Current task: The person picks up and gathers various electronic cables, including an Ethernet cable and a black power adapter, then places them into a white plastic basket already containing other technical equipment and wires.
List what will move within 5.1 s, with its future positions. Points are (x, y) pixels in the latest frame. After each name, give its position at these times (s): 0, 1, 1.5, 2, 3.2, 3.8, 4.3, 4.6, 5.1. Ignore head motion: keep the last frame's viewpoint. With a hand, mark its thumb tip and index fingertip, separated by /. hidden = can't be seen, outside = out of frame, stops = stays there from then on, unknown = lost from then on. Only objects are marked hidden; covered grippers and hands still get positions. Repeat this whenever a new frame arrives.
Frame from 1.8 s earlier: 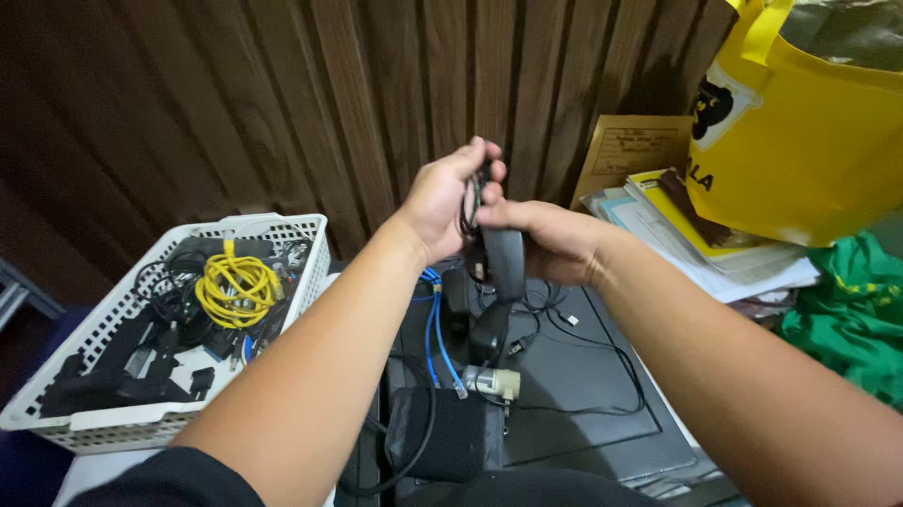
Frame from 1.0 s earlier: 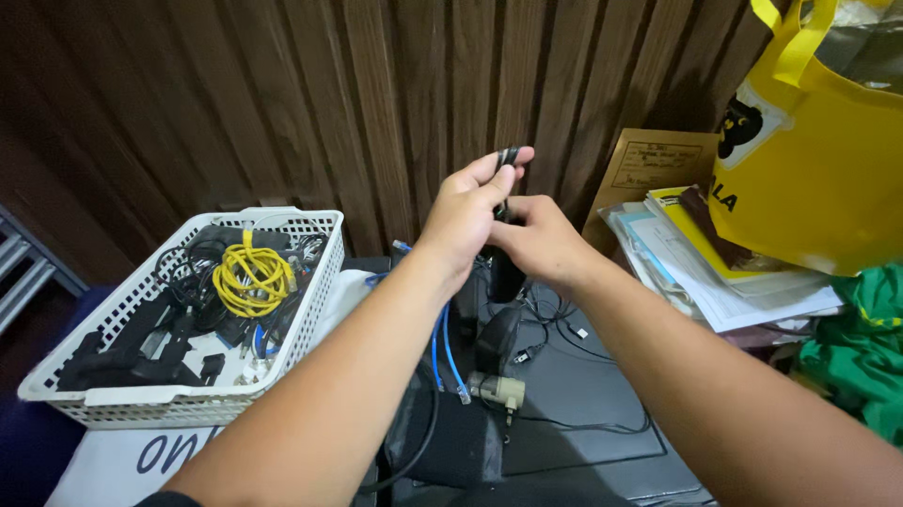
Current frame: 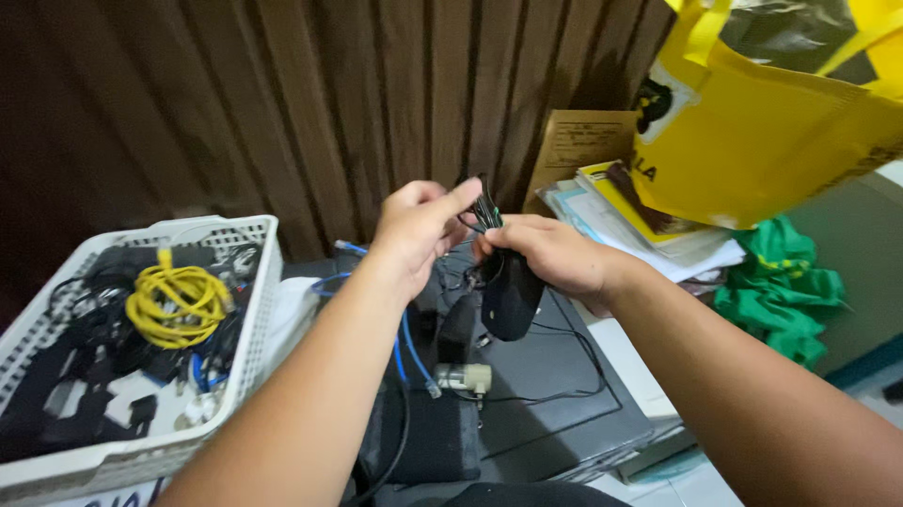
black charger with bundled cord: (511, 293) (839, 21) hidden hidden hidden hidden hidden hidden hidden
black charger with white lettering: (457, 328) (457, 328) (457, 328) (457, 328) (380, 137) (435, 203) (363, 227) (399, 303) (455, 265)
left hand: (472, 181)/(458, 196) outside (723, 26)/(713, 11) (526, 148)/(523, 137) (386, 161)/(360, 141) (409, 230)/(417, 174) (365, 200)/(362, 181) (409, 259)/(404, 276) outside
right hand: (495, 240)/(485, 262) outside (728, 88)/(734, 77) (719, 88)/(738, 66) (452, 273)/(447, 264) (439, 88)/(444, 88) (517, 70)/(511, 106) (468, 29)/(469, 77) (484, 170)/(485, 169)

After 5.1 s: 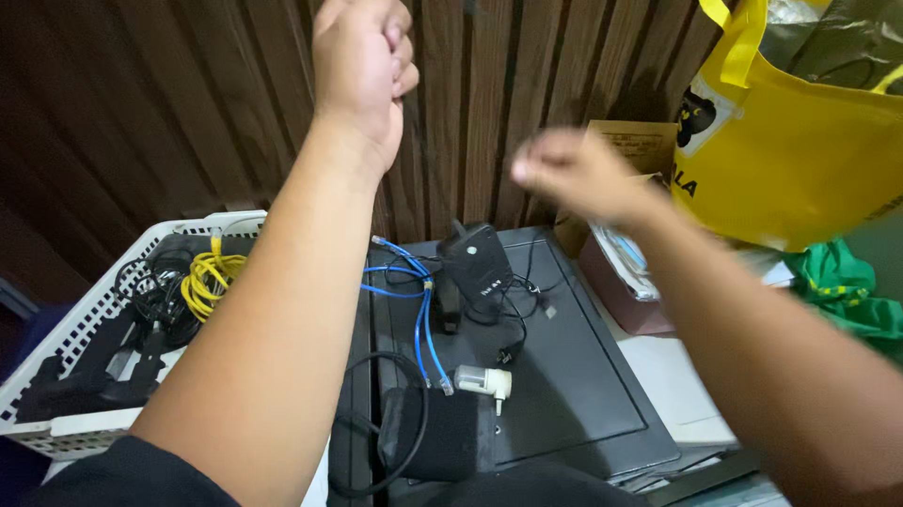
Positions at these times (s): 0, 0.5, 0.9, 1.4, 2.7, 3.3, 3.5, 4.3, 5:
black charger with white lettering: (476, 262) (418, 330) (423, 346) (423, 339) (453, 346) (403, 346) (385, 352) (421, 348) (459, 304)
left hand: outside/(402, 6) (524, 170)/(523, 162) (534, 153)/(532, 174) (432, 125)/(446, 144) (419, 136)/(408, 152) (487, 188)/(477, 193) (475, 210)/(477, 218) (498, 218)/(489, 230) (457, 206)/(463, 233)
right hand: (513, 173)/(514, 173) (530, 7)/(515, 65) (518, 74)/(505, 71) (519, 221)/(511, 244) (561, 221)/(577, 253) (502, 240)/(488, 265) (530, 160)/(513, 200) (545, 122)/(523, 145) (495, 188)/(499, 233)

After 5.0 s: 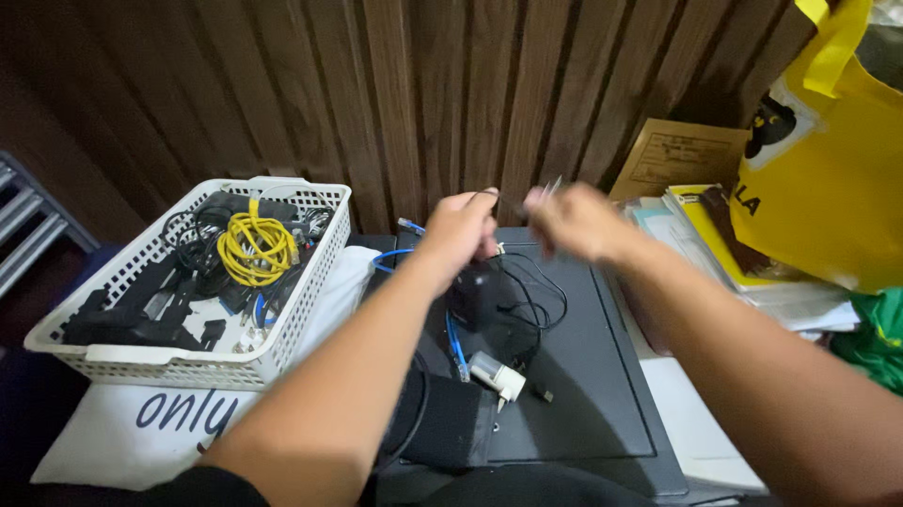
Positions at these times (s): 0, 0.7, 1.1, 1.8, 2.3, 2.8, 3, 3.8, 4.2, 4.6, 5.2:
black charger with white lettering: (477, 294) (513, 258) (513, 230) (528, 212) (529, 190) (633, 151) (894, 52) (830, 100) hidden hidden hidden
black charging cradle with cord: (468, 286) (468, 286) (468, 286) (468, 286) (468, 286) (468, 286) (468, 286) (468, 286) (468, 286) (468, 322) (441, 251)
left hand: (492, 194)/(494, 223) (526, 258)/(525, 230) (510, 241)/(535, 182) (525, 185)/(539, 235) (526, 171)/(555, 206) (648, 138)/(650, 147) outside/(866, 15) outside/(839, 2) (521, 246)/(510, 246) (466, 343)/(453, 332) (471, 256)/(468, 252)
right hand: (534, 180)/(531, 227) (548, 137)/(526, 168) (552, 170)/(490, 204) (546, 180)/(500, 218) (558, 176)/(529, 205) (690, 150)/(662, 166) outside (837, 137)/(832, 98) (832, 89)/(854, 59) (443, 264)/(483, 235) (497, 264)/(501, 209)

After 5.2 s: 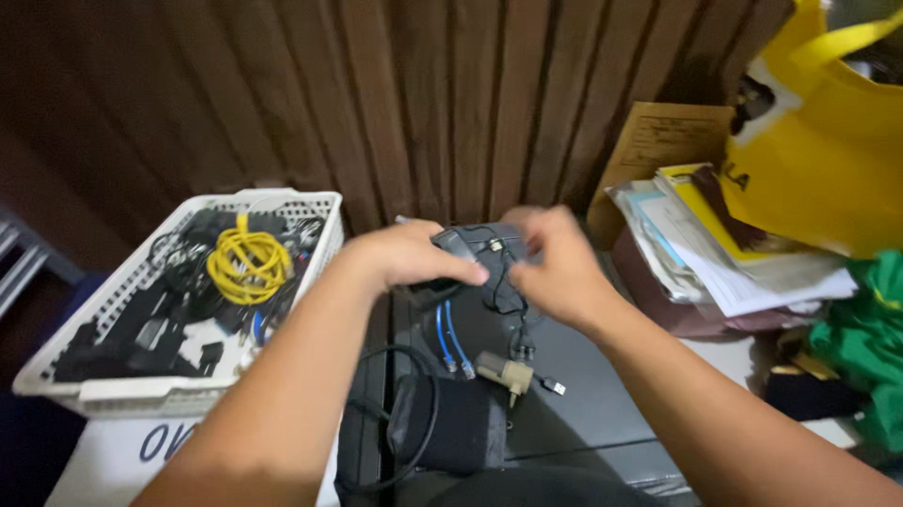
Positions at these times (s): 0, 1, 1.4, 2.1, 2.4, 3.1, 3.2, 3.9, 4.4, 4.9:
black charging cradle with cord: (449, 262) (444, 277) (490, 332) (473, 333) (467, 332) (474, 331) (474, 329) (477, 332) (475, 334) (467, 332)
green twist tie: hidden hidden hidden (545, 171) (488, 160) (529, 195) (523, 201) (542, 212) (546, 219) (526, 226)
left hand: (484, 267)/(478, 262) (473, 284)/(424, 254) (498, 159)/(501, 168) (493, 108)/(495, 118) (411, 104)/(414, 110) (456, 161)/(467, 171) (442, 184)/(441, 153) (532, 220)/(527, 221) (531, 223)/(531, 221) (519, 236)/(524, 236)
right hand: (509, 272)/(508, 216) (535, 190)/(529, 211) (527, 202)/(534, 200) (555, 132)/(557, 110) (567, 206)/(551, 203) (526, 229)/(518, 230) (534, 223)/(529, 226) (565, 209)/(557, 207) (564, 201)/(548, 225) (544, 221)/(538, 241)

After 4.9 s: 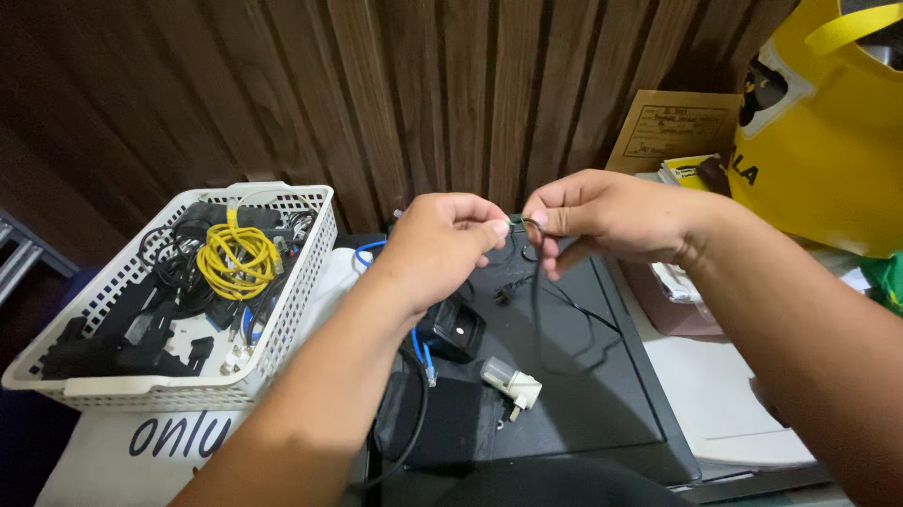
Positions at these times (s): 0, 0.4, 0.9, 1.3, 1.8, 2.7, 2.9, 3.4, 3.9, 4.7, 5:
black charging cradle with cord: (453, 328) (455, 328) (452, 328) (453, 330) (455, 329) (454, 333) (453, 335) (451, 348) (456, 340) (459, 329) (451, 333)
green twist tie: (515, 220) (509, 228) (509, 236) (509, 243) hidden hidden (508, 250) hidden hidden (582, 253) (567, 242)
left hand: (508, 229)/(513, 230) (487, 234)/(494, 239) (497, 251)/(498, 258) (500, 231)/(499, 229) (488, 237)/(488, 242) (514, 229)/(509, 229) (505, 232)/(499, 235) (515, 263)/(516, 271) (506, 249)/(501, 247) (492, 250)/(494, 240) (441, 252)/(441, 242)
right hand: (533, 214)/(527, 235) (526, 247)/(529, 219) (525, 245)/(530, 232) (522, 255)/(504, 274) (529, 234)/(524, 218) (528, 244)/(526, 255) (524, 251)/(510, 264) (521, 254)/(516, 243) (530, 248)/(523, 272) (578, 258)/(564, 242) (520, 323)/(496, 318)

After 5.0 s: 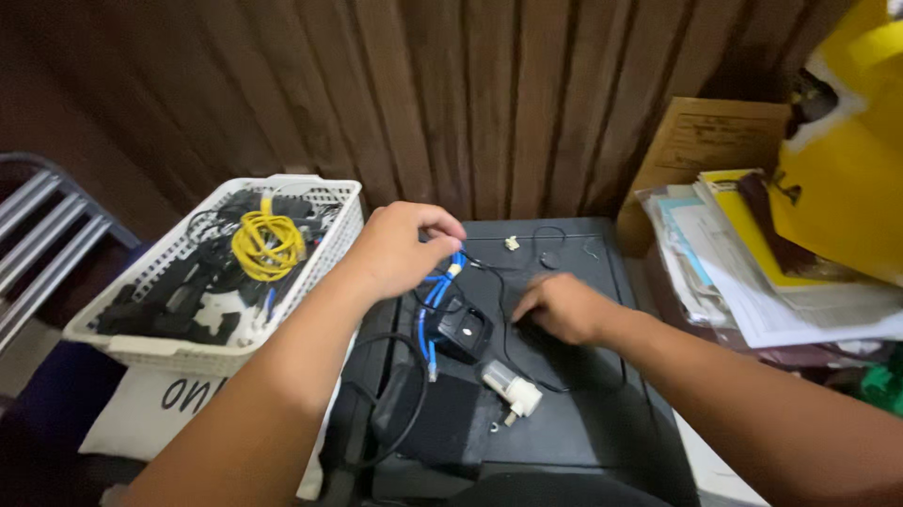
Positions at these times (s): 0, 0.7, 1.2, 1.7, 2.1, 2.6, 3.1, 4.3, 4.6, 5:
black charging cradle with cord: (460, 328) (462, 328) (461, 325) (448, 323) (463, 325) (461, 323) (456, 320) (465, 280) (468, 283) (472, 289)
left hand: (455, 247)/(457, 237) (495, 206)/(485, 197) (537, 184)/(526, 223) (514, 193)/(517, 205) (526, 210)/(514, 218) (504, 208)/(492, 216) (511, 215)/(502, 237) (501, 228)/(521, 213) (488, 242)/(508, 221) (495, 236)/(499, 228)
right hand: (533, 327)/(509, 318) (600, 314)/(625, 338) (681, 95)/(643, 106) (532, 223)/(504, 194) (543, 295)/(526, 275) (543, 294)/(541, 291) (526, 285)/(509, 284) (492, 210)/(488, 241) (481, 213)/(498, 241) (506, 208)/(501, 236)

